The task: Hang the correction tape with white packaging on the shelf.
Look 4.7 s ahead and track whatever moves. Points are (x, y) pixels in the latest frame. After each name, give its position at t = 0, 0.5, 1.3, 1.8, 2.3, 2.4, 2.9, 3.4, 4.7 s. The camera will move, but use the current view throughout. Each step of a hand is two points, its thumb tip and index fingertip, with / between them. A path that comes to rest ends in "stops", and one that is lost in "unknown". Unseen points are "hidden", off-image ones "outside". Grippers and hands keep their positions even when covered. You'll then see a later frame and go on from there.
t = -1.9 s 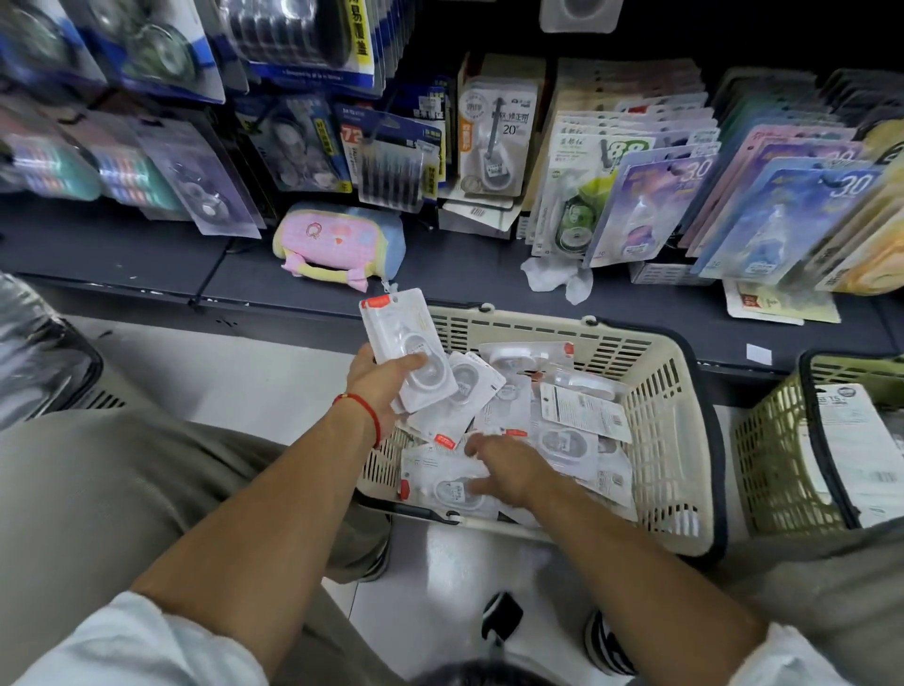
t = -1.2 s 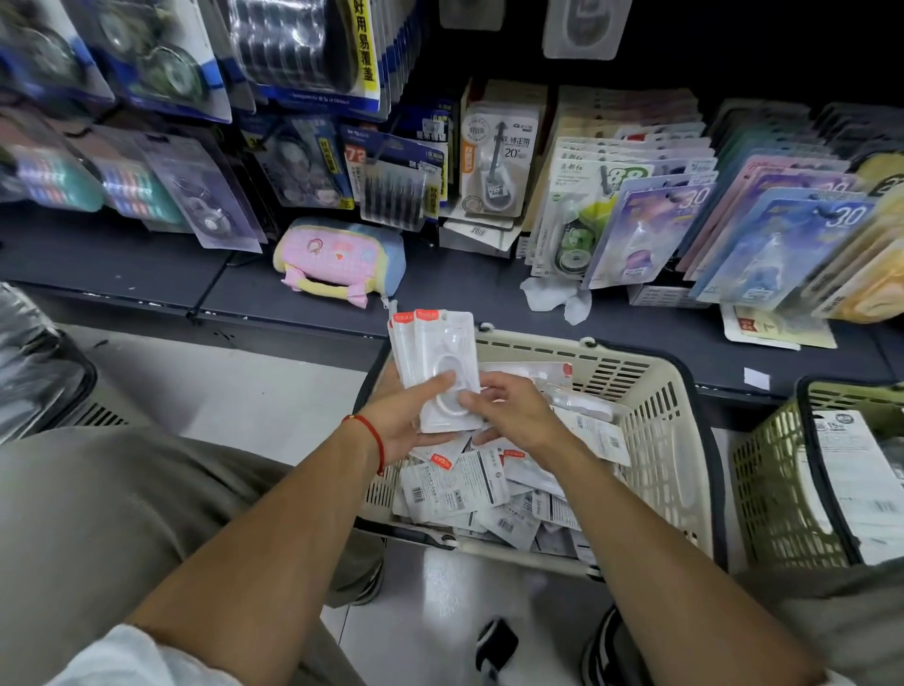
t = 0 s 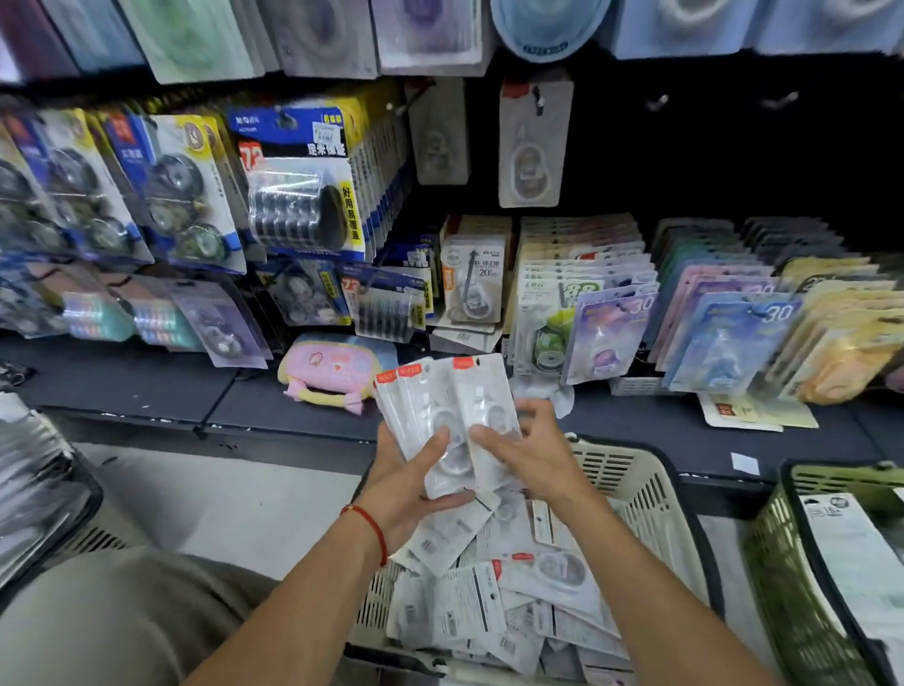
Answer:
white correction tape pack: (487, 420) (552, 61) (467, 93) (464, 27) (464, 27) (464, 27) (464, 27) hidden hidden
white correction tape pack: (435, 424) (470, 217) (405, 208) (415, 214) (464, 220) (487, 202) (529, 175) (531, 162) (529, 82)
white correction tape pack: (403, 424) (439, 222) (364, 211) (372, 216) (404, 228) (412, 231) (419, 232) (408, 229) (544, 185)
left hand: (451, 431)/(425, 405) (500, 241)/(468, 205) (430, 237)/(401, 205) (438, 247)/(410, 211) (437, 239)/(436, 215) (436, 243)/(430, 214) (427, 241)/(420, 208) (420, 242)/(411, 212) (442, 279)/(426, 233)
right hand: (473, 428)/(507, 405) (545, 233)/(555, 212) (545, 198)/(549, 185) (544, 174)/(568, 184) (480, 270)/(492, 248) (498, 245)/(513, 229) (544, 209)/(557, 189) (545, 192)/(547, 171) (563, 217)/(569, 204)

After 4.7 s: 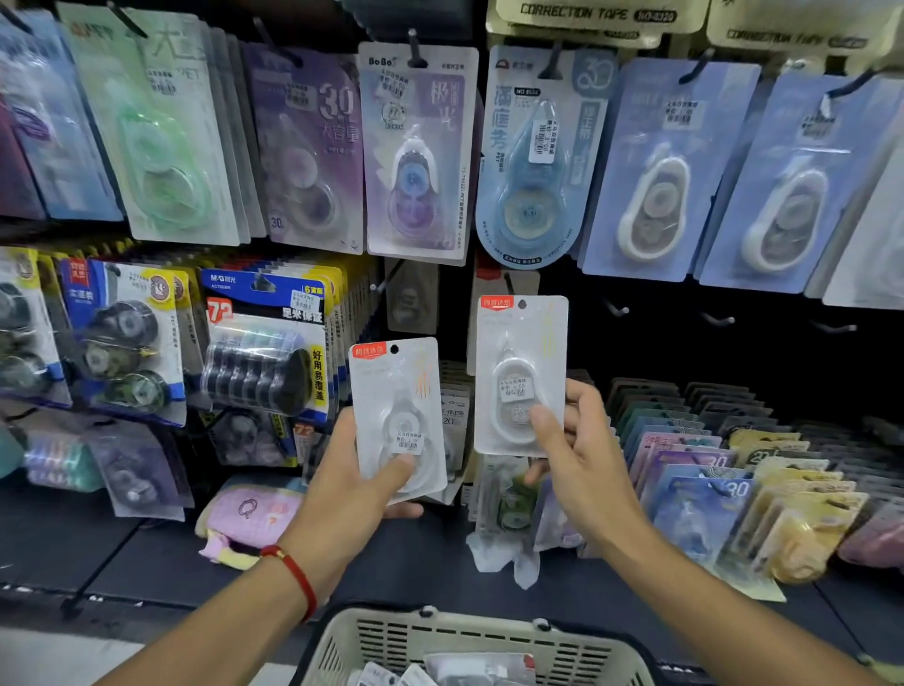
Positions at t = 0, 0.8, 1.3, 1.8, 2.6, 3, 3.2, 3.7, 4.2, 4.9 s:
white correction tape pack: (520, 375) (501, 326) (508, 325) (508, 325) hidden hidden hidden hidden hidden hidden
white correction tape pack: (398, 419) (419, 420) (446, 410) (517, 375) (504, 329) (500, 313) stops
left hand: (410, 456)/(397, 408) (424, 462)/(417, 427) (457, 449)/(443, 407) (476, 478)/(466, 390) (478, 438)/(478, 390) outside/(418, 680) outside outside outside outside
right hand: (538, 406)/(542, 390) (511, 354)/(526, 345) (468, 437)/(474, 417) (534, 399)/(536, 377) (522, 363)/(540, 350) (544, 607)/(540, 598) outside outside outside (467, 685)/outside

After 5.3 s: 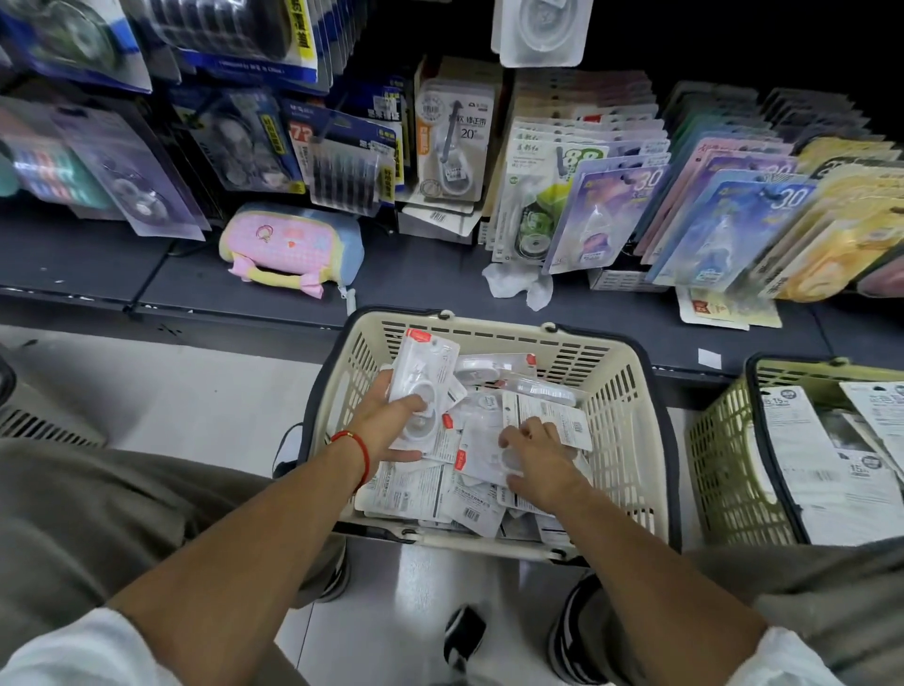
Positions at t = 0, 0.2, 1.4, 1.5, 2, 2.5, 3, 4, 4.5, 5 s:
white correction tape pack: hidden hidden (531, 346) (514, 323) (537, 78) outside outside outside stops
white correction tape pack: (494, 455) (485, 442) (445, 351) (457, 327) outside outside outside outside (490, 39) outside
white correction tape pack: (422, 388) (413, 386) (409, 342) (423, 327) (449, 19) outside outside outside (393, 48) (409, 57)
white correction tape pack: hidden hidden (396, 339) (409, 319) (429, 23) outside outside (326, 8) hidden hidden
left hand: (422, 402)/(416, 375) (410, 395)/(409, 375) (447, 367)/(438, 352) (469, 343)/(457, 331) (518, 36)/(484, 26) (447, 36)/(405, 8) (403, 26)/outside (415, 44)/(385, 15) (442, 62)/(433, 21) (423, 54)/(407, 25)
right hand: (508, 479)/(501, 441) (497, 475)/(503, 443) (562, 331)/(545, 340) (546, 303)/(527, 304) (555, 40)/(564, 61) outside outside (575, 9)/(571, 19) (500, 81)/(520, 42) outside

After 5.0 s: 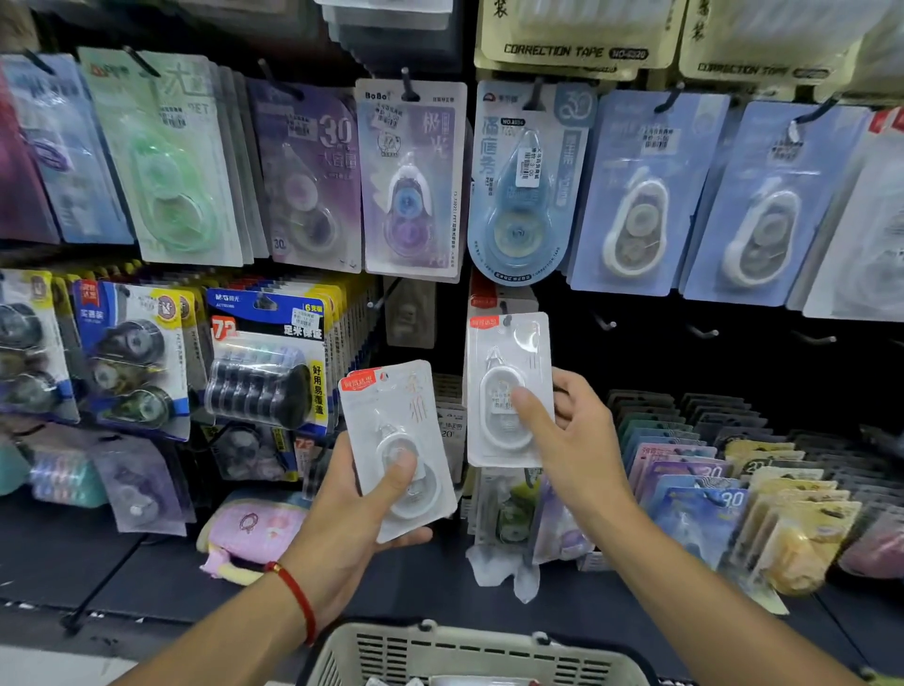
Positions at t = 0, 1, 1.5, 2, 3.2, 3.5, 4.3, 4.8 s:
white correction tape pack: (508, 389) (506, 362) (506, 362) hidden hidden hidden hidden hidden
white correction tape pack: (398, 447) (466, 431) (508, 390) (500, 371) hidden hidden hidden hidden
white correction tape pack: hidden (392, 441) (404, 440) (401, 439) (514, 384) (508, 385) (481, 372) (481, 372)
beige shopping basket: (477, 661) (477, 661) (477, 661) (477, 661) (477, 661) (477, 661) (477, 661) outside
left hand: (409, 454)/(398, 418) (414, 467)/(400, 433) (403, 474)/(400, 433) (400, 470)/(399, 433) (487, 469)/(472, 394) (481, 473)/(473, 396) (388, 633)/(412, 592) outside/(345, 652)
right hand: (518, 388)/(530, 369) (475, 457)/(488, 453) (517, 410)/(522, 406) (497, 429)/(494, 394) (520, 404)/(506, 402) (509, 402)/(502, 400) (580, 619)/(571, 594) outside

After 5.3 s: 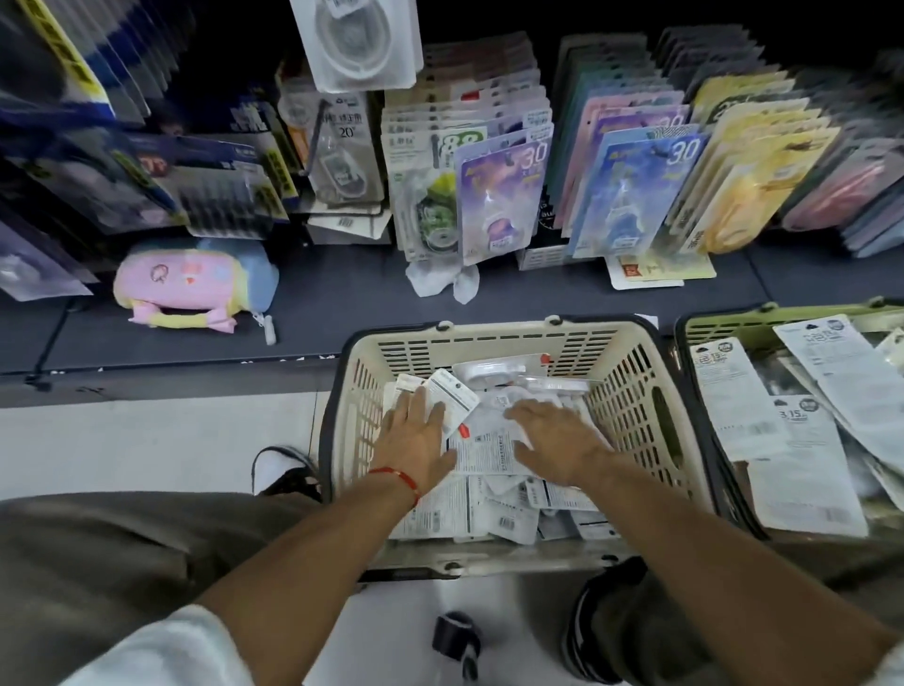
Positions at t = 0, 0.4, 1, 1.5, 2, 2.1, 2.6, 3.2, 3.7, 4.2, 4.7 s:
white correction tape pack: hidden hidden (517, 377) (517, 377) (517, 377) (517, 377) (518, 382) (504, 297) (552, 21) outside outside
white correction tape pack: hidden hidden hidden (495, 444) (471, 406) (460, 409) (429, 421) (448, 316) (453, 13) outside outside
white correction tape pack: hidden (506, 411) (439, 398) (419, 393) (433, 389) (420, 392) (387, 405) (411, 310) (408, 37) outside outside
left hand: (450, 448)/(438, 395) (394, 408)/(403, 384) (442, 406)/(429, 376) (423, 393)/(420, 370) (482, 392)/(466, 373) (473, 415)/(453, 380) (438, 427)/(418, 388) (472, 317)/(442, 273) (502, 68)/outside outside outside
right hand: (515, 443)/(506, 407) (489, 448)/(485, 430) (483, 376)/(480, 387) (496, 458)/(503, 411) (476, 379)/(484, 400) (493, 379)/(487, 397) (555, 388)/(563, 386) (513, 253)/(512, 288) (576, 52)/(560, 26) outside outside

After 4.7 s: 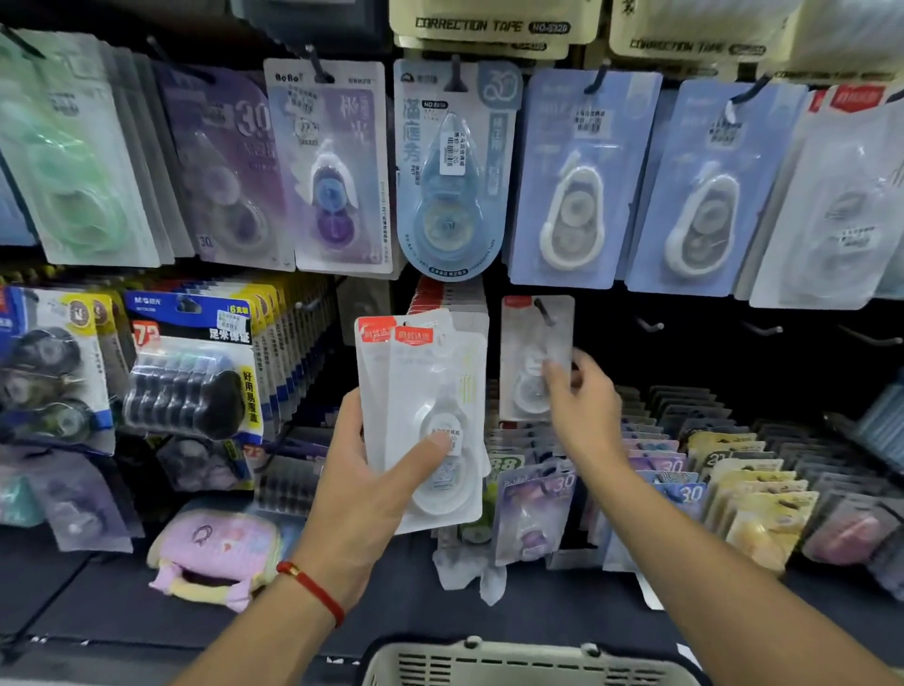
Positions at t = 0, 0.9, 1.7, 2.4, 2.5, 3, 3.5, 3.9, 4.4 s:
white correction tape pack: (535, 358) (542, 315) hidden hidden hidden hidden hidden hidden hidden
white correction tape pack: (434, 427) (542, 431) (534, 360) (549, 337) (549, 337) (549, 337) (549, 337) hidden hidden
white correction tape pack: (376, 396) (449, 411) (441, 414) (496, 427) (507, 426) (571, 399) (551, 382) (537, 327) (537, 327)
white correction tape pack: hidden hidden hidden hidden (433, 411) (422, 411) (411, 410) (445, 416) (515, 421)
left hand: (448, 441)/(411, 378) (453, 417)/(440, 393) (442, 432)/(424, 397) (489, 436)/(467, 395) (492, 440)/(466, 397) (435, 427)/(416, 393) (419, 431)/(406, 389) (448, 442)/(443, 399) (498, 459)/(491, 429)
right hand: (550, 357)/(552, 347) (541, 431)/(550, 407) (541, 378)/(541, 374) (492, 464)/(492, 433) (499, 459)/(507, 430) (559, 424)/(576, 408) (545, 405)/(561, 390) (534, 366)/(561, 358) (524, 456)/(526, 434)

